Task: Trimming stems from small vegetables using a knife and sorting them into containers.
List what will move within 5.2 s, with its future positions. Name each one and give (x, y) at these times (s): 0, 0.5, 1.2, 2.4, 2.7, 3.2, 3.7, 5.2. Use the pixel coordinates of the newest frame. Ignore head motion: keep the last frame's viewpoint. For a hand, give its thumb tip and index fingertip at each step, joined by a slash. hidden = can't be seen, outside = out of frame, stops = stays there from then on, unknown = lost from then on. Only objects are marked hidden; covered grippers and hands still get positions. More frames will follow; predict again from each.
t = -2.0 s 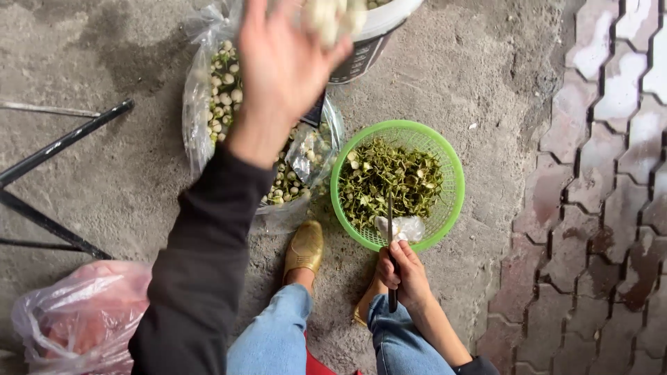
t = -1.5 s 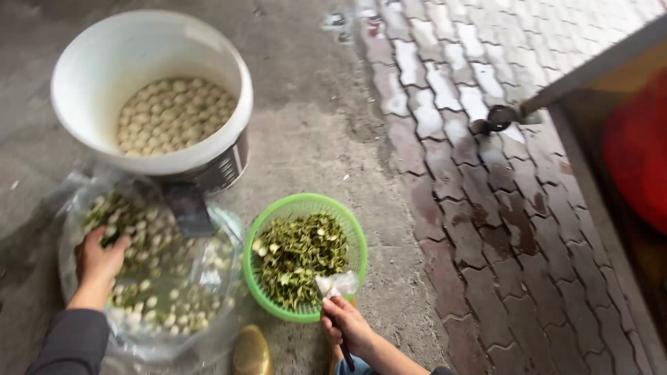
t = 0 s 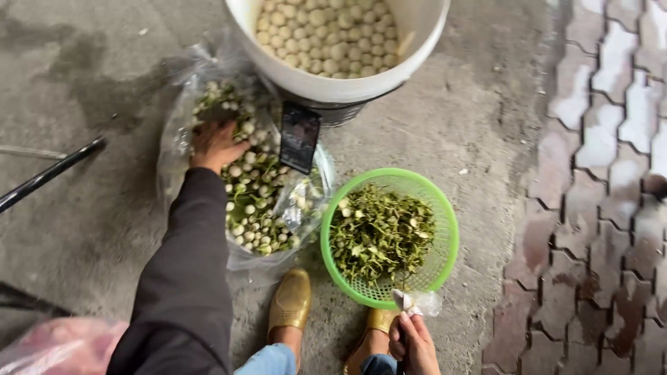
black-handled knife: (402, 328) (402, 330) (391, 326) (376, 303) (377, 293) (382, 292) (378, 310) (376, 312)
handful of small white eggplants: hidden hidden (253, 199) (365, 274) (366, 270) (376, 278) (361, 270) (276, 230)
left hand: (252, 139)/(233, 121) (246, 161)/(234, 141) (255, 214)/(261, 196) (359, 282)/(365, 264) (367, 282)/(371, 268) (374, 284)/(379, 274) (358, 271)/(361, 260) (276, 225)/(279, 216)
right hand: (402, 314)/(398, 301) (404, 314)/(397, 307) (389, 306)/(385, 297) (376, 310)/(367, 298) (378, 305)/(378, 299) (381, 292)/(380, 281) (377, 300)/(373, 314) (376, 290)/(371, 304)

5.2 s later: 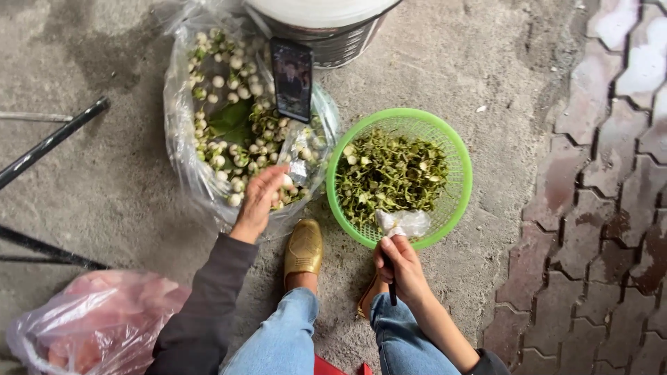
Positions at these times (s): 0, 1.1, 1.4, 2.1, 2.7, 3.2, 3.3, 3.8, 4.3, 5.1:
black-handled knife: (387, 258) (372, 238) (380, 241) (378, 252) (379, 245) (374, 251) (374, 252) (380, 256) (378, 262) (401, 243)
handful of small white eggplants: (283, 182) (343, 225) (345, 226) (344, 221) (357, 235) (357, 229) (356, 230) (361, 232) (358, 238) (305, 216)
left hand: (283, 177)/(286, 168) (351, 229)/(356, 216) (352, 228)/(355, 221) (347, 224)/(352, 212) (369, 236)/(373, 227) (366, 230)/(369, 221) (367, 233)/(369, 224) (370, 233)/(375, 223) (367, 245)/(371, 233) (321, 211)/(314, 209)
right hand: (386, 238)/(381, 251) (375, 248)/(372, 230) (380, 246)/(378, 235) (382, 259)/(370, 237) (382, 246)/(378, 235) (375, 259)/(376, 264) (376, 259)/(373, 254) (379, 263)/(370, 260) (378, 270)/(371, 253) (403, 232)/(399, 236)

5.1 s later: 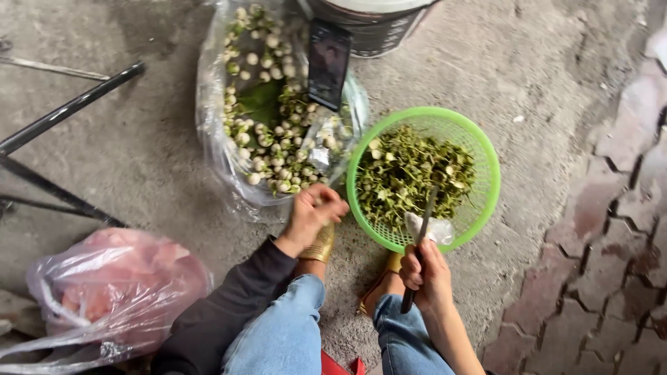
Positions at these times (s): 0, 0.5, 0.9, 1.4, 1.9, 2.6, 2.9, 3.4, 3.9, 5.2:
black-handled knife: (419, 248) (415, 247) (395, 262) (385, 258) (399, 259) (412, 253) (409, 248) (408, 249) (396, 259) (393, 263)
handful of small white eggplants: (325, 206) (253, 176) (324, 203) (371, 236) (380, 240) (319, 204) (270, 167) (270, 167) (348, 208) (369, 231)
left hand: (342, 203)/(335, 200) (260, 179)/(251, 173) (331, 193)/(335, 183) (380, 242)/(383, 232) (395, 240)/(399, 232) (336, 197)/(329, 199) (286, 165)/(276, 151) (285, 166)/(278, 160) (350, 215)/(355, 198) (383, 246)/(381, 227)
right hand: (424, 237)/(418, 240) (417, 242)/(412, 223) (394, 253)/(388, 255) (386, 260)/(388, 262) (404, 258)/(399, 234) (416, 240)/(412, 252) (413, 240)/(406, 251) (408, 242)/(409, 256) (396, 251)/(391, 263) (397, 256)/(387, 244)

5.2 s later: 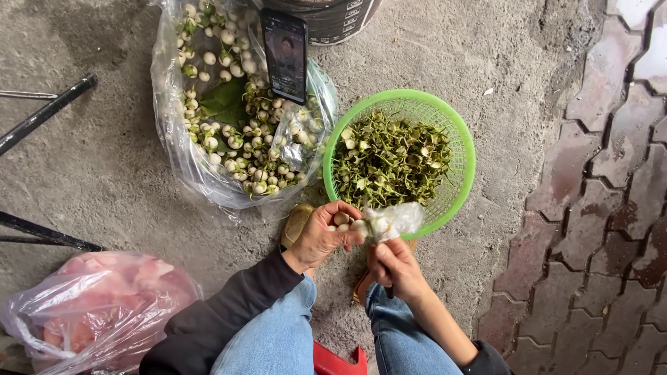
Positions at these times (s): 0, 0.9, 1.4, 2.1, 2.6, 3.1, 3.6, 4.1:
black-handled knife: (377, 252) (388, 234) (392, 234) (363, 257) (372, 259) (375, 255) (389, 230) (389, 250)
handful of small white eggplants: (348, 224) (232, 151) (224, 150) (340, 231) (341, 240) (342, 233) outside hidden
left hand: (364, 237)/(361, 217) (243, 148)/(237, 137) (242, 152)/(233, 141) (349, 249)/(357, 229) (361, 261)/(364, 237) (358, 255)/(358, 228) outside (266, 193)/(267, 180)
right hand: (380, 244)/(369, 234) (389, 227)/(378, 210) (392, 226)/(394, 233) (362, 265)/(361, 264) (371, 260)/(365, 247) (376, 259)/(366, 257) (389, 228)/(391, 241) (391, 222)/(381, 229)

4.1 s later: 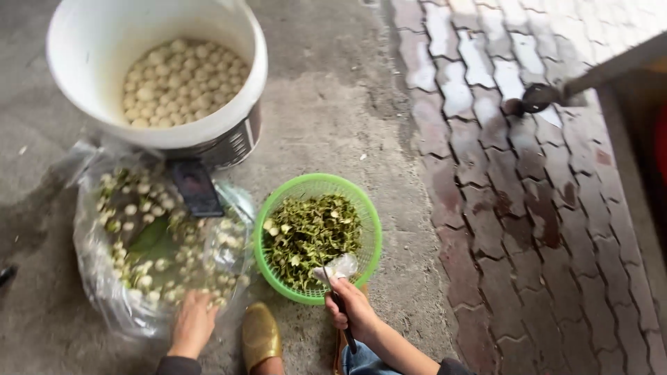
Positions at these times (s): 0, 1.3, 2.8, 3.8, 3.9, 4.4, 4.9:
black-handled knife: (338, 304) (318, 303) (343, 297) (333, 291) (333, 292) (332, 292) (320, 310)
handful of small white eggplants: hidden (300, 291) (322, 299) (198, 303) (198, 300) (199, 296) (272, 291)
left hand: (216, 307)/(214, 295) (305, 299)/(310, 282) (323, 299)/(328, 285) (209, 305)/(206, 296) (212, 304)/(209, 294) (206, 296)/(200, 289) (278, 297)/(279, 280)
right hand: (330, 278)/(324, 289) (320, 311)/(312, 289) (342, 295)/(333, 287) (330, 283)/(319, 274) (330, 284)/(317, 271) (331, 286)/(334, 293) (315, 319)/(314, 319)

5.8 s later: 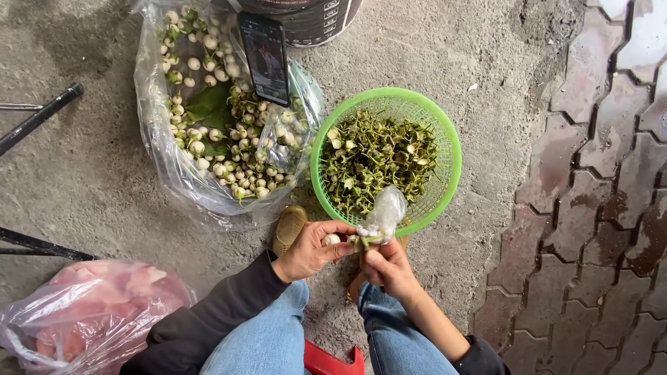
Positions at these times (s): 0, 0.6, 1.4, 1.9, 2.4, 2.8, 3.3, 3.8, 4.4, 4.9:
black-handled knife: (368, 252) (371, 249) (365, 242) (374, 237) (373, 236) (372, 239) (356, 244) (357, 247) (371, 242) (368, 250)
handful of small white eggplants: (339, 241) (332, 227) (331, 231) (273, 217) (256, 196) (259, 182) (328, 222) (335, 229) (341, 233) (333, 231)
left hand: (357, 246)/(361, 234) (355, 239)/(353, 218) (336, 232)/(341, 222) (281, 207)/(280, 206) (268, 202)/(261, 191) (261, 192)/(263, 170) (336, 222)/(341, 206) (350, 248)/(352, 225) (349, 232)/(352, 218) (351, 241)/(352, 222)
right hand: (369, 252)/(364, 237) (372, 240)/(365, 241) (365, 241)/(353, 228) (371, 230)/(366, 233) (371, 229)/(363, 227) (369, 232)/(366, 240) (355, 253)/(349, 242) (358, 256)/(359, 246) (373, 242)/(363, 240) (366, 252)/(351, 239)

